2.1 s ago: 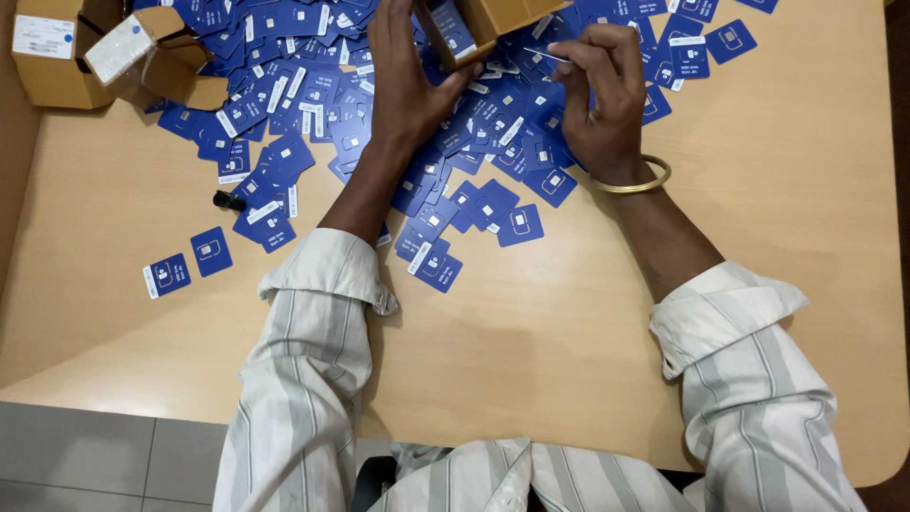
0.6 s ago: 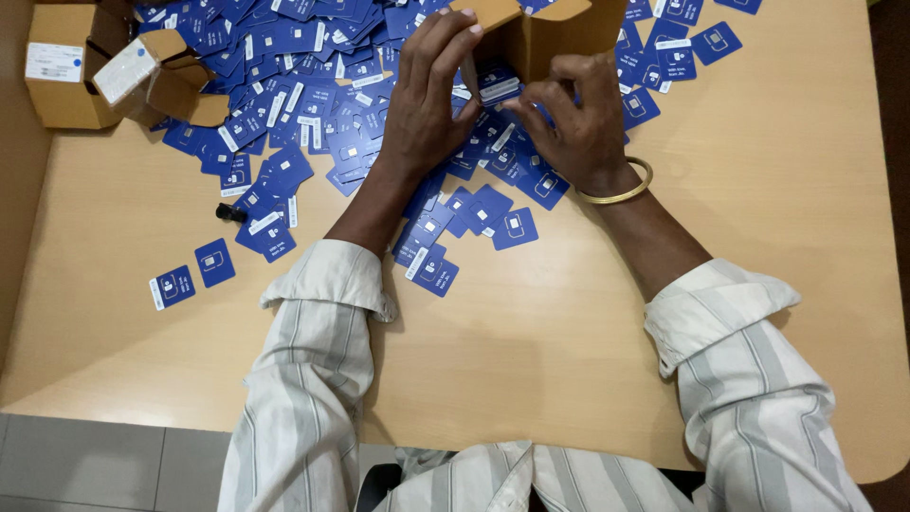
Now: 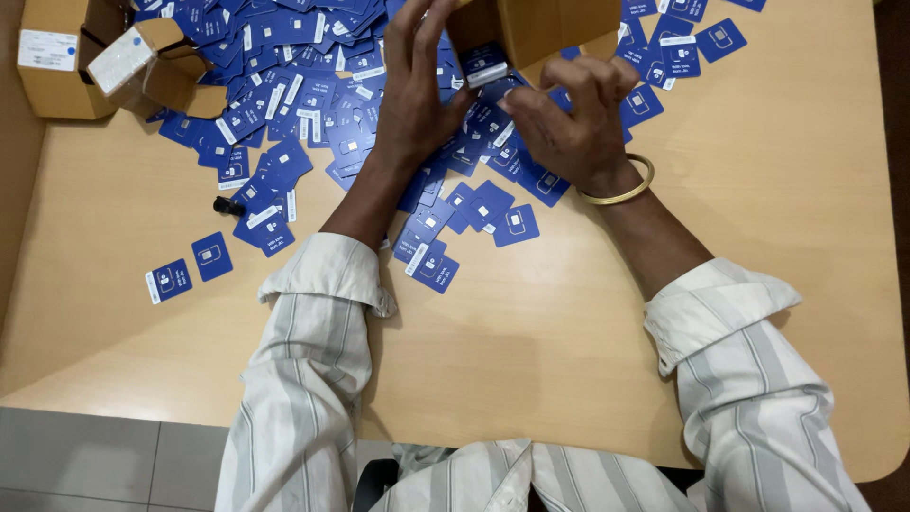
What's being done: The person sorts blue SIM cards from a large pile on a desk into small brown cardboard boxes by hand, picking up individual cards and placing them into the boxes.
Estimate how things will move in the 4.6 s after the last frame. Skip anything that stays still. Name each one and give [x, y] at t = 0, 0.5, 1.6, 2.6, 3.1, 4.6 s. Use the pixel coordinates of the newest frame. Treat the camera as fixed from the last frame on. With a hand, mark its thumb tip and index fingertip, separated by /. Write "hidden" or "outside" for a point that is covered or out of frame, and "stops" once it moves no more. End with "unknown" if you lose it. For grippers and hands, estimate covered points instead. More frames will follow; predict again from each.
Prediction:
open brown cardboard box: [512, 31] [481, 33] [499, 37] [493, 48] [500, 34] [496, 34]
blue SIM card: [485, 65] [459, 62] hidden hidden hidden hidden
blue SIM card: hidden hidden [478, 90] [474, 71] [474, 60] hidden
left hand: [470, 84]/[444, 1] [448, 84]/[435, 6] [487, 102]/[457, 13] [484, 88]/[442, 3] [482, 78]/[450, 1] [467, 58]/[451, 4]
right hand: [504, 102]/[519, 103] [492, 146]/[507, 103] [504, 104]/[491, 90] [500, 137]/[508, 98] [499, 138]/[508, 104] [525, 87]/[511, 76]

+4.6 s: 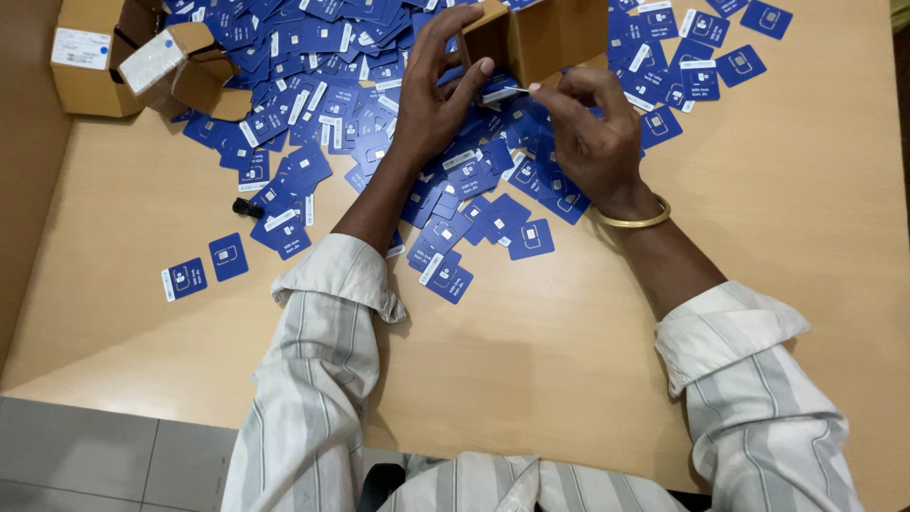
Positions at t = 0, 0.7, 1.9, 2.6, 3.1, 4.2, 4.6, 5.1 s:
open brown cardboard box: [520, 41] [522, 46] [526, 48] [523, 36] [534, 35] [543, 12] stops
blue SIM card: hidden hidden [524, 170] [525, 103] [506, 92] [513, 59] hidden hidden
blue SIM card: hidden hidden hidden hidden hidden [464, 136] [509, 84] [511, 83]
left hand: [489, 65]/[476, 11] [489, 63]/[478, 13] [498, 75]/[476, 14] [495, 69]/[478, 5] [491, 62]/[486, 6] [495, 32]/outside [498, 44]/outside [504, 44]/outside
right hand: [548, 96]/[536, 85] [521, 101]/[519, 96] [517, 162]/[515, 150] [538, 115]/[539, 117] [518, 110]/[519, 77] [486, 147]/[495, 141] [542, 91]/[540, 91] [536, 91]/[528, 77]

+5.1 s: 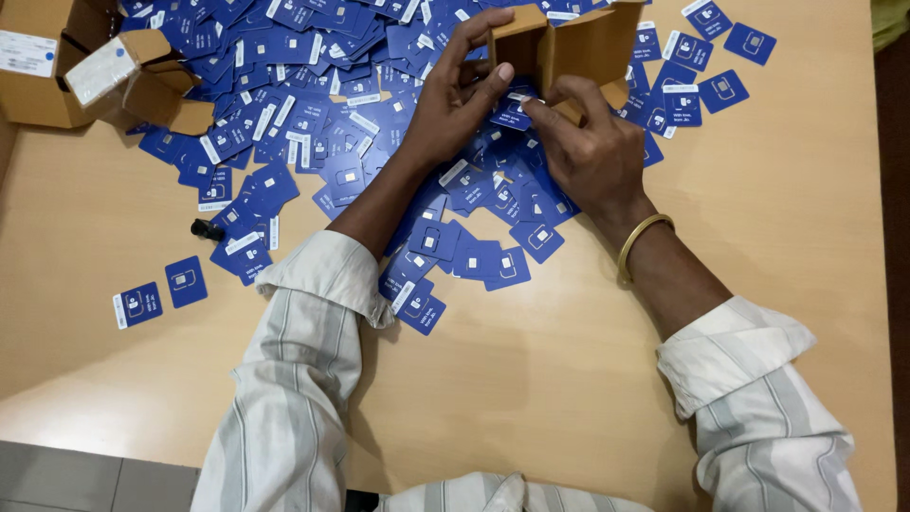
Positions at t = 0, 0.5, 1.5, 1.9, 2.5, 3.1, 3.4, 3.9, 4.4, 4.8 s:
open brown cardboard box: [549, 51] [552, 54] [507, 42] [508, 42] [513, 45] [529, 51] [540, 55] [542, 56] [523, 46] [512, 44]
blue SIM card: [515, 112] [523, 108] [486, 67] [486, 70] [490, 71] [502, 84] hidden hidden hidden hidden
blue SIM card: hidden hidden hidden hidden hidden [529, 96] [513, 93] [510, 92] [498, 80] [489, 78]
blue SIM card with white label: [681, 105] [681, 105] [681, 105] [681, 105] [681, 105] [681, 105] [681, 105] [681, 105] [681, 105] [663, 109]
blue SIM card with white label: [688, 50] [688, 50] [688, 50] [688, 50] [688, 50] [688, 50] [688, 50] [688, 50] [688, 50] [647, 56]
left hand: [508, 76]/[503, 16] [511, 80]/[503, 20] [467, 45]/[448, 9] [469, 45]/[449, 5] [472, 47]/[454, 11] [488, 59]/[472, 17] [494, 65]/[481, 19] [497, 68]/[485, 17] [486, 57]/[470, 17] [474, 55]/[455, 7]
right hand: [538, 121]/[531, 108] [552, 121]/[538, 95] [516, 159]/[542, 126] [513, 166]/[532, 128] [512, 163]/[532, 127] [552, 105]/[551, 98] [537, 114]/[536, 113] [547, 109]/[547, 95] [730, 87]/[760, 52] [646, 87]/[674, 44]

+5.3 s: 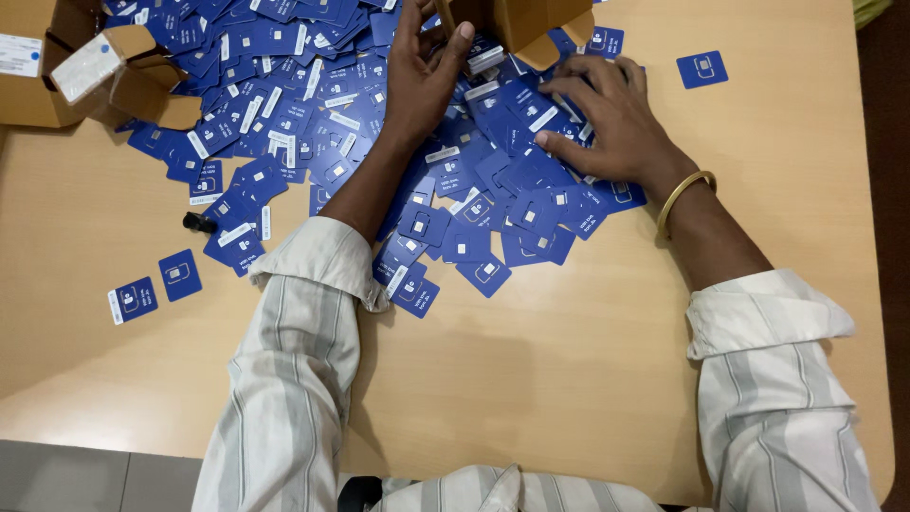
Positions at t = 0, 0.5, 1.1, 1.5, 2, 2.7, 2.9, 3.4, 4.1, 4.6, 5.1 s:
open brown cardboard box: [505, 26] [511, 29] [533, 37] [540, 37] [535, 34] [527, 30] [531, 32] stops
blue SIM card: [483, 54] [488, 57] [502, 72] hidden hidden hidden hidden hidden hidden hidden hidden
blue SIM card: hidden hidden [527, 85] [523, 82] [505, 73] stops
left hand: [469, 33]/outside [473, 36]/outside [495, 53]/[483, 0] [500, 58]/[493, 3] [490, 49]/[490, 2] [488, 47]/outside [494, 55]/outside [491, 57]/outside stops
right hand: [545, 146]/[547, 91] [521, 147]/[532, 111] [553, 99]/[539, 88] [548, 99]/[541, 89] [545, 122]/[542, 116] [538, 136]/[554, 111] [537, 148]/[549, 113] [525, 165]/[547, 107] [536, 164]/[550, 134] [572, 153]/[575, 93] [556, 151]/[563, 103]

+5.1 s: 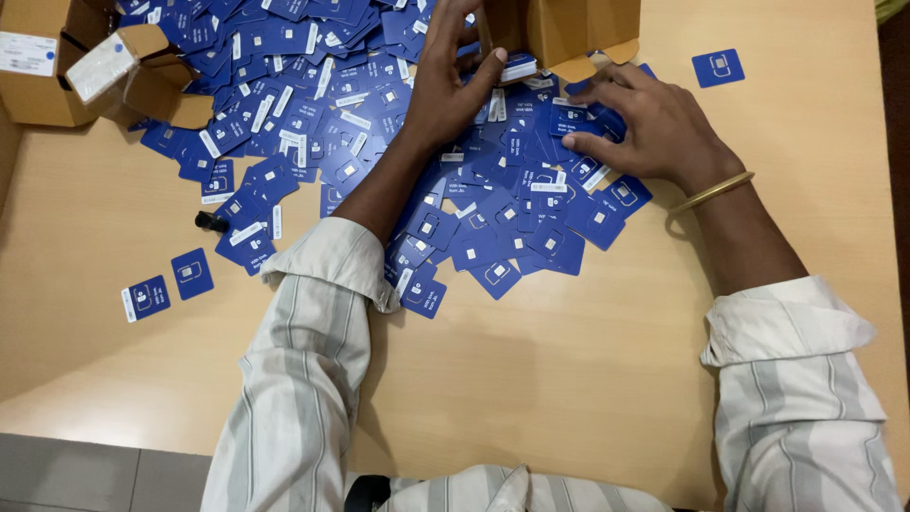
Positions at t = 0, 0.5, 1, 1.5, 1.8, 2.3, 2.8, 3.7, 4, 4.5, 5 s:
open brown cardboard box: [543, 34] [560, 34] [563, 39] [560, 39] [557, 37] [555, 35] [557, 35] [554, 40] [557, 40] [554, 41] [569, 46]
blue SIM card: [572, 114] [552, 89] [535, 76] [529, 69] [527, 66] [527, 64] [527, 66] [529, 68] [529, 68] [528, 70] hidden
left hand: [499, 54]/outside [517, 67]/[511, 12] [524, 69]/[520, 12] [530, 82]/[513, 8] [527, 82]/[512, 0] [526, 79]/outside [529, 80]/[509, 0] [529, 81]/[503, 3] [529, 82]/[505, 4] [529, 80]/[503, 4] [534, 92]/[521, 18]
right hand: [569, 149]/[576, 100] [568, 107]/[569, 101] [555, 98]/[554, 65] [563, 144]/[561, 118] [571, 145]/[571, 107] [569, 167]/[569, 123] [552, 157]/[567, 144] [575, 164]/[558, 127] [563, 151]/[555, 136] [566, 153]/[554, 128] [579, 108]/[567, 93]

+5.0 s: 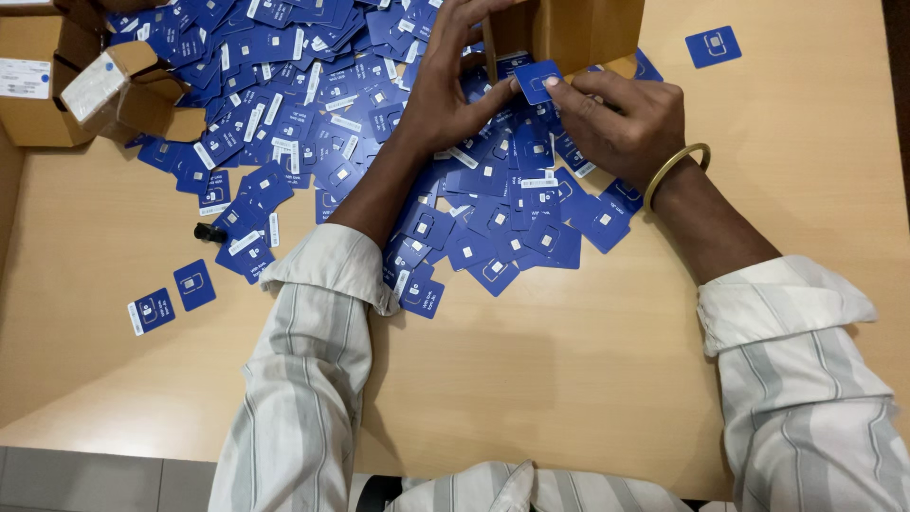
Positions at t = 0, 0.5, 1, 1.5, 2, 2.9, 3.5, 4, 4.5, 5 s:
blue SIM card: [539, 81] [521, 73] [517, 68] hidden hidden hidden hidden hidden hidden hidden
blue SIM card: hidden hidden [569, 148] [539, 86] [519, 64] [512, 61] hidden hidden hidden hidden
blue SIM card: hidden hidden hidden hidden hidden [527, 91] [539, 78] [516, 64] stops
blue SIM card: hidden hidden hidden hidden hidden hidden hidden hidden [516, 139] [528, 114]
left hand: [518, 86]/[500, 11] [506, 90]/[501, 11] [505, 86]/[492, 9] [510, 91]/[503, 13] [506, 84]/[494, 10] [500, 81]/[481, 1] [507, 89]/[498, 8] [505, 82]/[489, 1] stops
right hand: [563, 99]/[549, 85] [570, 109]/[549, 90] [547, 162]/[544, 124] [560, 103]/[568, 104] [561, 123]/[552, 113] [555, 103]/[561, 99] [544, 102]/[558, 100] [518, 158]/[526, 115] [531, 135]/[535, 120] [532, 136]/[560, 118]

